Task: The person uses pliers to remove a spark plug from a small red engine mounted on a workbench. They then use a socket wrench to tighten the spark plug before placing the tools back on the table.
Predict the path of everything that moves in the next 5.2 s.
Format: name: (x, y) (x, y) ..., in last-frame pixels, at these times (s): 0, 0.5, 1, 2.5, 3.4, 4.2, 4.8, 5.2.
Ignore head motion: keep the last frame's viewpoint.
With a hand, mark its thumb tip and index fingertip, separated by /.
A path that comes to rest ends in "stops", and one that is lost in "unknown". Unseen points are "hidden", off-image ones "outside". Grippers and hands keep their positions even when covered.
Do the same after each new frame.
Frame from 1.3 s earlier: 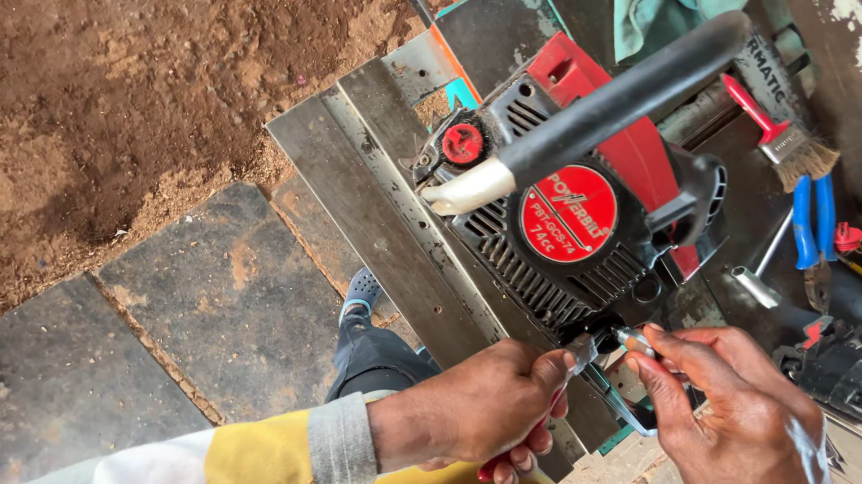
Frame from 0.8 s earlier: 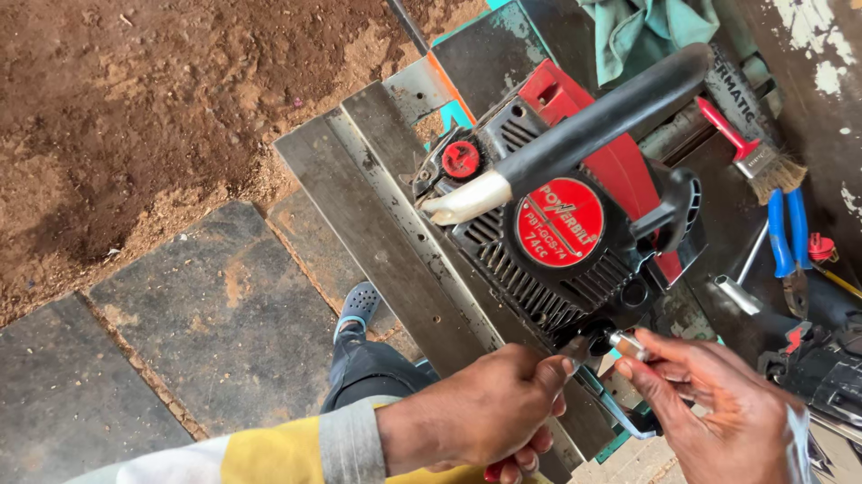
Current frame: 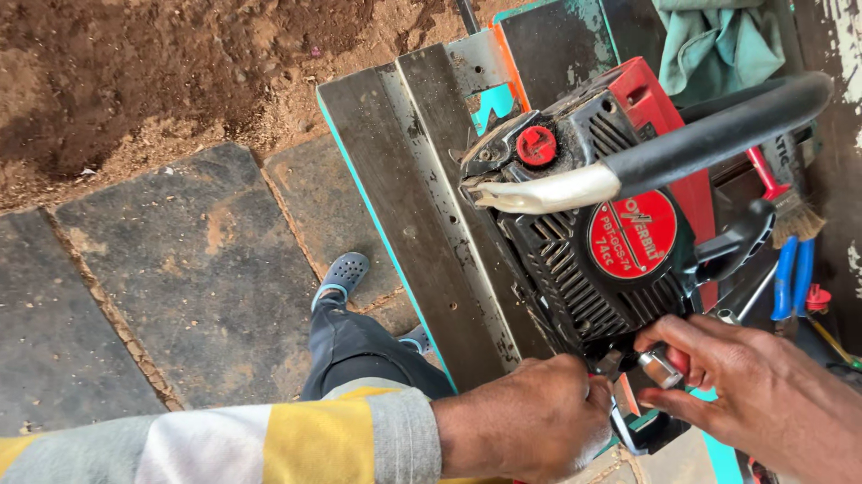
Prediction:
red and black Powerbilt chainsaw: (633, 222) (633, 222) (633, 222) (633, 222) (655, 233) (546, 230) (545, 195) (553, 234)
red-handled needle-nose pliers: (599, 372) (604, 370) (607, 373) (762, 457) (724, 212) (749, 215) stops
left hand: (600, 412)/(584, 412) (600, 383)/(572, 416) (603, 376)/(579, 436) (691, 378)/(663, 394) (791, 166)/outside (651, 130)/(667, 55) (715, 75)/(735, 16) (705, 256)/(816, 157)
right hand: (649, 404)/(646, 352) (650, 400)/(657, 334) (688, 382)/(680, 360) (663, 347)/(649, 307) (685, 219)/(722, 202) (586, 220)/(610, 214) (573, 336)/(577, 322) (570, 330)/(602, 319)

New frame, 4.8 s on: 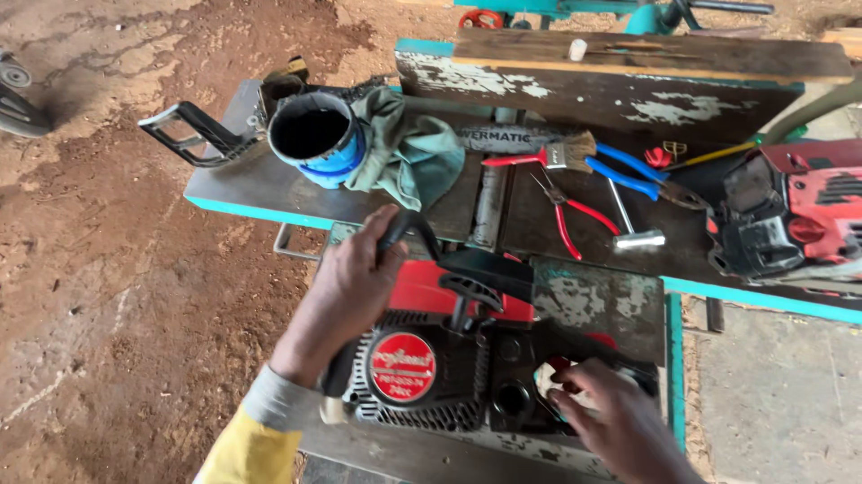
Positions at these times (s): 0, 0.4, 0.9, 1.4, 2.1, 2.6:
red and black Powerbilt chainsaw: (428, 339) (445, 362) (439, 348) (442, 354) (454, 353) (402, 367)
left hand: (403, 244)/(394, 209) (478, 328)/(448, 256) (480, 313)/(463, 264) (476, 307)/(469, 264) (475, 308)/(467, 264) (464, 334)/(455, 272)
right hand: (561, 395)/(560, 378) (555, 391)/(574, 360) (546, 381)/(558, 319) (547, 375)/(555, 324) (567, 256)/(573, 243) (565, 234)/(555, 224)

